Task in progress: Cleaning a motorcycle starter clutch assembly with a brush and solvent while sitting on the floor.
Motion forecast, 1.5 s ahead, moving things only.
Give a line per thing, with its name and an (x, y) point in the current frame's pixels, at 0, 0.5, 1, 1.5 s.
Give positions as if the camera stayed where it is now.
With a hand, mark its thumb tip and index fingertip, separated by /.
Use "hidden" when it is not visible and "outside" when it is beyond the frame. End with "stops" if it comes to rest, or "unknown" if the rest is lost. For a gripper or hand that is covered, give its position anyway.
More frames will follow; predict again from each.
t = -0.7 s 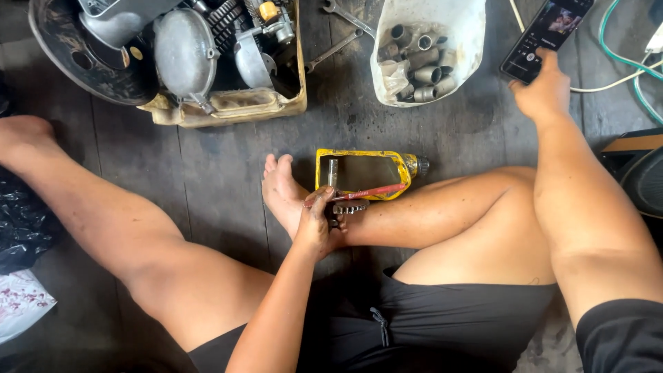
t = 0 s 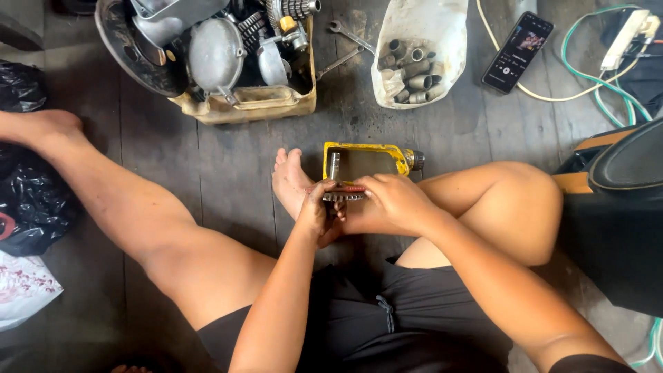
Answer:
red brush: (350, 189) (370, 189) (369, 189) (376, 199)
left hand: (333, 179)/(339, 182) (344, 177)/(346, 187) (347, 182)/(347, 190) (349, 181)/(350, 189)
right hand: (368, 191)/(359, 185) (386, 190)/(390, 190) (373, 177)/(402, 178) (383, 180)/(410, 176)

